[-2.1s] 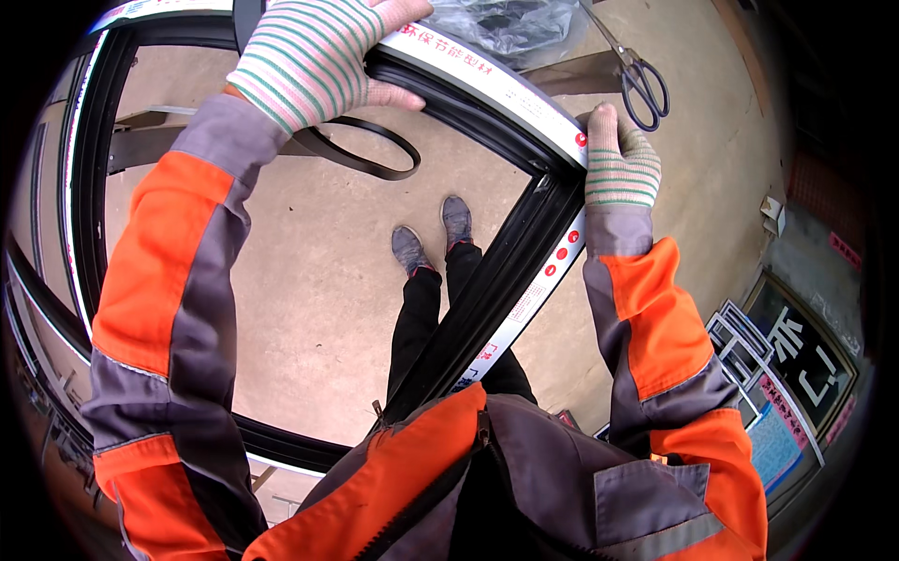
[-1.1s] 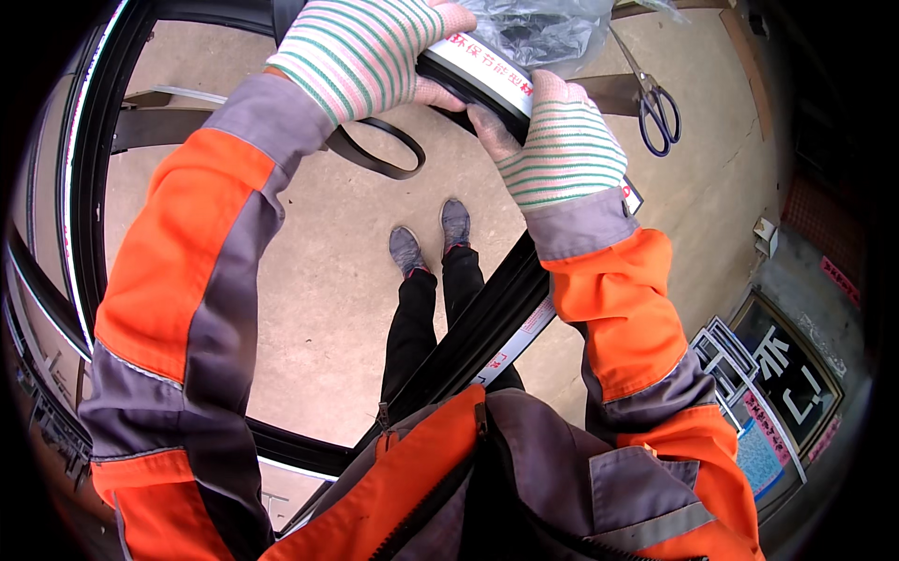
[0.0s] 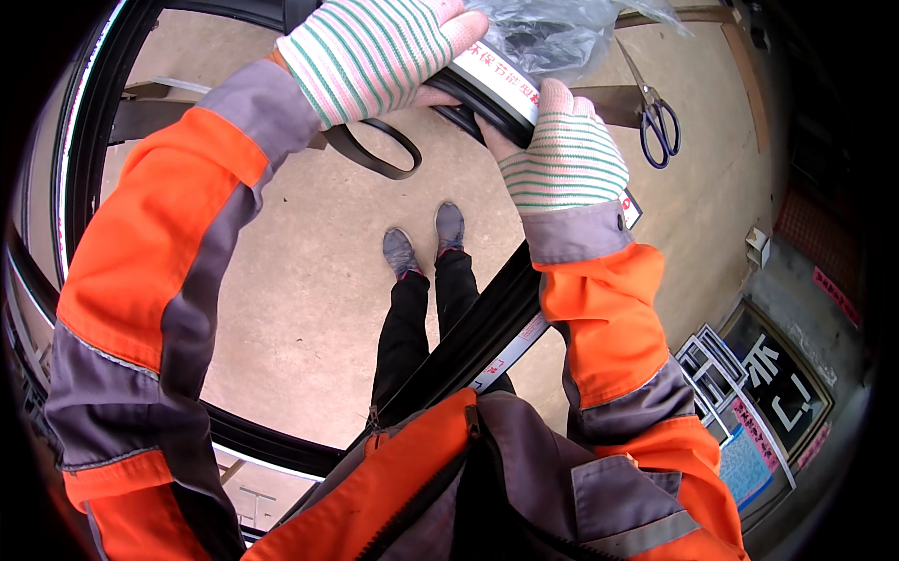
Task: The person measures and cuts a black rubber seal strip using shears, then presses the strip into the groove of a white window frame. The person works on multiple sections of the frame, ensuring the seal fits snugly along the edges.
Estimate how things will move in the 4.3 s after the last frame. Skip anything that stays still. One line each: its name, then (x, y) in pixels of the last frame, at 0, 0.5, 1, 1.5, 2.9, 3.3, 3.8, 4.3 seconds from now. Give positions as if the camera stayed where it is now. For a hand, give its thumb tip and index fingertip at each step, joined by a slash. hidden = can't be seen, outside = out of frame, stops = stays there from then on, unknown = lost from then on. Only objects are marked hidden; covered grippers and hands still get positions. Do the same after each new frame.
black rubber seal strip: (354, 151) (350, 155) (322, 152) (268, 111) (288, 122) (290, 116) (289, 134) (244, 112)
left hand: (460, 68)/(485, 23) (447, 85)/(502, 24) (400, 80)/outside (353, 57)/outside (370, 55)/outside (375, 48)/outside (377, 50)/outside (325, 28)/outside
right hand: (490, 127)/(542, 96) (520, 150)/(557, 111) (526, 157)/(563, 117) (522, 153)/(560, 110) (422, 73)/(468, 22) (434, 76)/(479, 19) (454, 94)/(505, 44) (447, 94)/(503, 46)

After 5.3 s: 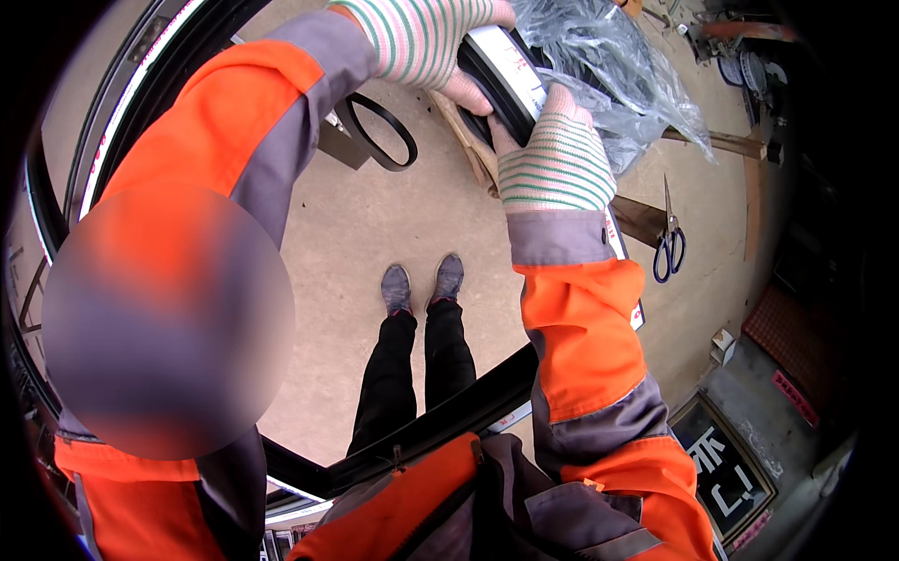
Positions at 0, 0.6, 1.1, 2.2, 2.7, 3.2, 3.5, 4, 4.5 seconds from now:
black rubber seal strip: (360, 137) (360, 140) (365, 141) (423, 52) (360, 49) (322, 13) (293, 41) (301, 41) (326, 23)
left hand: (486, 102)/(519, 37) (485, 98)/(516, 29) (480, 94)/(505, 30) (452, 123)/(437, 123) (330, 75)/(341, 75) outside/(367, 13) outside/(383, 2) outside/(390, 6) outside/(414, 18)
right hand: (499, 121)/(554, 92) (518, 150)/(572, 118) (533, 177)/(575, 157) (522, 182)/(558, 147) (535, 189)/(572, 150) (471, 91)/(519, 34) (466, 84)/(516, 32) (470, 77)/(512, 38) (471, 78)/(511, 40)

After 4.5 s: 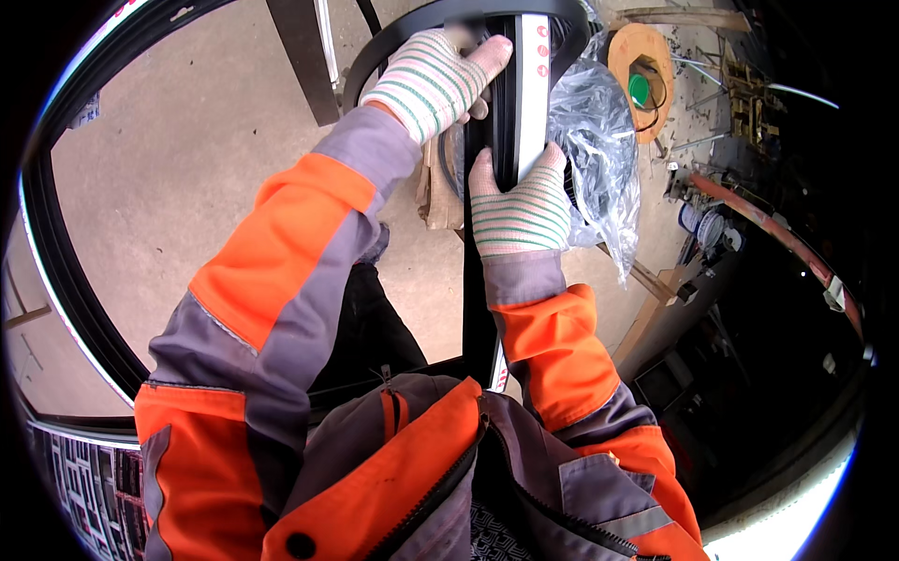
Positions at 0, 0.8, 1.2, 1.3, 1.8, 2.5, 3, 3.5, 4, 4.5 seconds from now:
black rubber seal strip: (414, 21) (475, 44) (468, 37) (475, 34) (487, 50) (476, 79) (459, 100) (450, 32) (462, 13) outside
left hand: (509, 45)/(482, 70) (546, 134)/(469, 126) (529, 123)/(471, 116) (520, 120)/(458, 116) (530, 139)/(469, 152) (533, 169)/(474, 173) (518, 192)/(468, 193) (539, 95)/(472, 97) (533, 77)/(466, 79) (540, 43)/(470, 60)
right hand: (487, 153)/(538, 143) (468, 152)/(520, 131) (470, 147)/(497, 138) (469, 151)/(502, 138) (466, 254)/(514, 227) (464, 250)/(514, 225) (463, 244)/(502, 223) (473, 251)/(517, 228) stops

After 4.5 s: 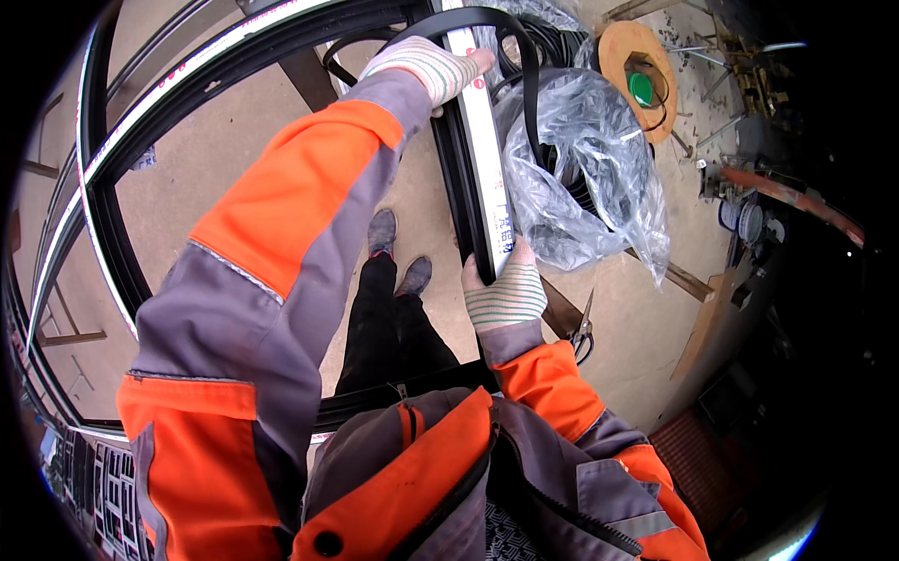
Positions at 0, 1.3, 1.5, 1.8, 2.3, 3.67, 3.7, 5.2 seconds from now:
black rubber seal strip: (438, 22) (436, 48) (432, 53) (439, 62) (410, 35) (423, 23) (425, 23) (472, 210)
left hand: (491, 62)/(443, 92) (499, 88)/(448, 107) (500, 96)/(450, 111) (502, 105)/(452, 115) (485, 58)/(446, 88) (487, 50)/(440, 72) (489, 50)/(443, 72) (447, 208)/(440, 221)

